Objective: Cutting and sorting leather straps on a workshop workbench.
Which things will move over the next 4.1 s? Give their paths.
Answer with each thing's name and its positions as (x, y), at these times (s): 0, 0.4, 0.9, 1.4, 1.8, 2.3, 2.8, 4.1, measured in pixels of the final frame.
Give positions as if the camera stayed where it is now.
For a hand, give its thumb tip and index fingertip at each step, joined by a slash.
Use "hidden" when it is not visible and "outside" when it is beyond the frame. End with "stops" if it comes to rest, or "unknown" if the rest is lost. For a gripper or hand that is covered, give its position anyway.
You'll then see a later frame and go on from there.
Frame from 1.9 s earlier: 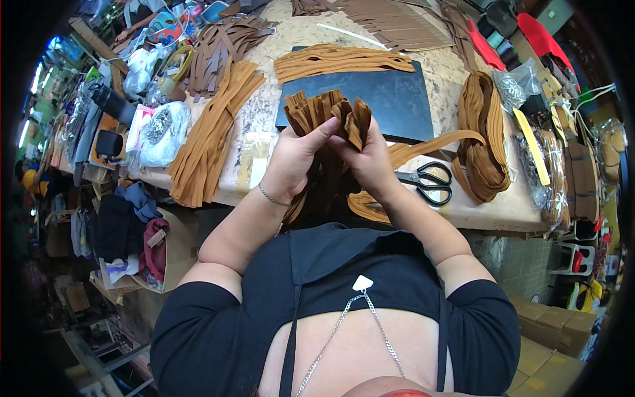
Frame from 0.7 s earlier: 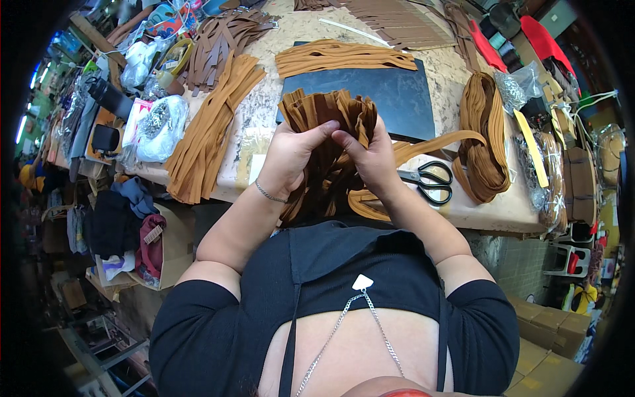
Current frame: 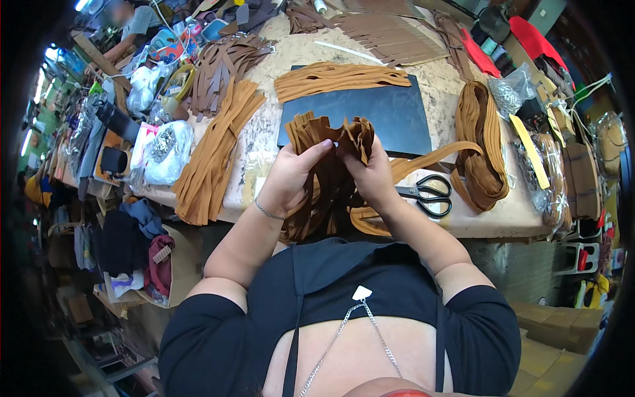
left hand: (326, 144)/(330, 134) (333, 143)/(335, 133) (329, 140)/(328, 129) (329, 142)/(330, 132) (327, 139)/(327, 127) (329, 143)/(334, 133) (326, 143)/(329, 135) (297, 154)/(284, 109)
right hand: (340, 150)/(344, 130) (334, 156)/(342, 133) (353, 147)/(359, 128) (352, 147)/(359, 131) (350, 151)/(354, 134) (339, 156)/(348, 133) (339, 158)/(348, 132) (299, 172)/(302, 139)

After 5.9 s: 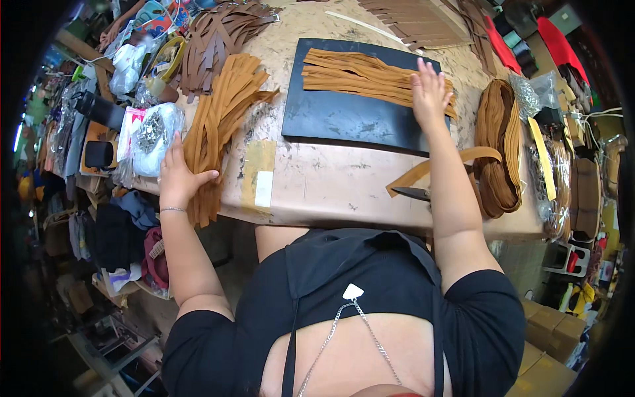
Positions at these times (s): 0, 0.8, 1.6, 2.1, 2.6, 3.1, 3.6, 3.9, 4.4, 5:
bundle of tan strips: (216, 124) (216, 124) (216, 124) (216, 124) (216, 124) (216, 124) (216, 124) (216, 124) (216, 124) (205, 133)
long tan strap end of coil: (419, 172) (419, 172) (419, 172) (419, 172) (419, 172) (453, 159) (415, 209) (395, 185) (419, 212) (409, 210)
single tan strip: hidden hidden hidden hidden hidden (376, 88) (372, 91) (373, 118) (371, 208) (350, 207)
left hand: (209, 173)/(175, 135) (254, 271)/(248, 269) (254, 290)/(250, 287) (255, 296)/(251, 293) (257, 276)/(255, 272) (308, 83)/(308, 72) (304, 75)/(301, 73) (302, 95)/(303, 83) (285, 171)/(278, 152) (231, 113)/(222, 89)
right hand: (408, 78)/(416, 63) (427, 299)/(423, 297) (423, 294)/(423, 291) (420, 293)/(423, 290) (433, 284)/(436, 286) (413, 167)/(410, 162) (343, 232)/(335, 216) (397, 196)/(398, 185) (372, 234)/(367, 231) (352, 238)/(351, 231)

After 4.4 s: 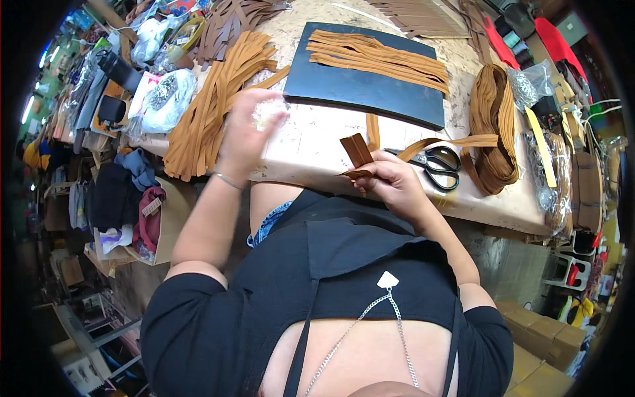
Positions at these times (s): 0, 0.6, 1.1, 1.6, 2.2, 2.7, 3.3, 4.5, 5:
bundle of tan strips: (211, 102) (214, 98) (213, 92) (228, 99) stops
long tan strap end of coil: (407, 153) (401, 160) (429, 140) (394, 109) (380, 128) (374, 135) (351, 126) (329, 103) (327, 89)
single tan strip: (361, 155) (341, 158) (399, 147) (400, 121) (385, 139) (376, 143) (351, 129) (333, 108) (331, 94)
left hand: (282, 116)/(277, 100) (240, 83)/(234, 61) (223, 85)/(217, 69) (329, 87)/(323, 64) (379, 120)/(383, 114) (372, 126)/(376, 120) (285, 89)/(290, 90) (186, 53)/(192, 50) (174, 60)/(180, 56)
right hand: (361, 182)/(357, 178) (342, 189)/(342, 183) (444, 100)/(435, 83) (397, 129)/(389, 114) (377, 148)/(381, 149) (371, 149)/(373, 155) (400, 162)/(406, 164) (436, 176)/(455, 170) (434, 148)/(458, 152)

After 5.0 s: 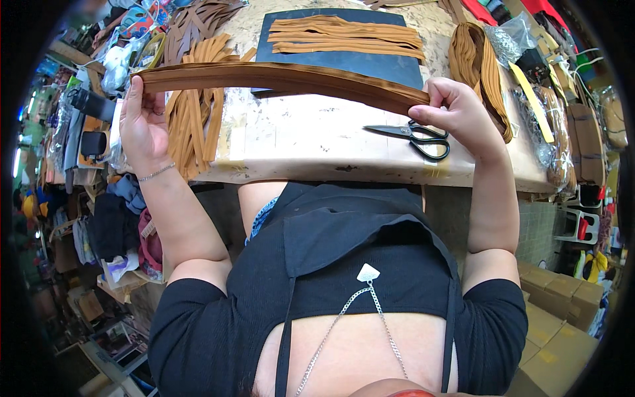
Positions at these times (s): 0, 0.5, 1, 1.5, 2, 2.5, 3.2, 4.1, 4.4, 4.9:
long tan strap end of coil: (288, 76) (275, 85) (318, 75) (334, 107) (335, 121) (338, 122) (280, 95) (264, 95) (276, 96) (288, 120)
single tan strip: (288, 81) (275, 88) (319, 117) (349, 142) (338, 152) (341, 153) (280, 100) (264, 100) (276, 100) (277, 120)
left hand: (133, 84)/(138, 79) (171, 70)/(178, 61) (296, 74)/(301, 53) (315, 82)/(323, 66) (324, 105)/(324, 97) (323, 105)/(324, 100) (140, 90)/(148, 85) (126, 106)/(132, 103) (158, 101)/(163, 104) (376, 141)/(375, 125)
right hand: (413, 116)/(441, 117) (390, 104)/(388, 79) (338, 75)/(333, 78) (345, 114)/(345, 120) (336, 134)/(340, 129) (335, 134)/(337, 128) (409, 134)/(419, 137) (398, 120)/(405, 119) (387, 119)/(391, 117) (379, 133)/(383, 133)

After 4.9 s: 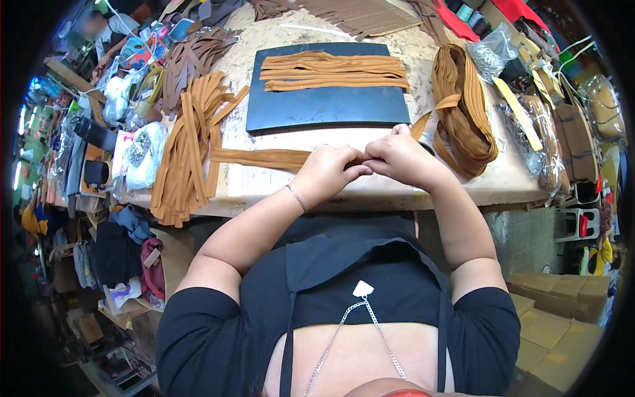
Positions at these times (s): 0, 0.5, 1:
long tan strap end of coil: (283, 159) (344, 136) (339, 120)
single tan strip: (273, 159) (250, 157) (244, 155)
black-handled scissors: (425, 149) (400, 165) (390, 185)
left hand: (366, 175)/(364, 159) (343, 140)/(342, 143) (334, 122)/(333, 127)
right hand: (368, 167)/(372, 166) (423, 168)/(417, 155) (384, 201)/(384, 189)

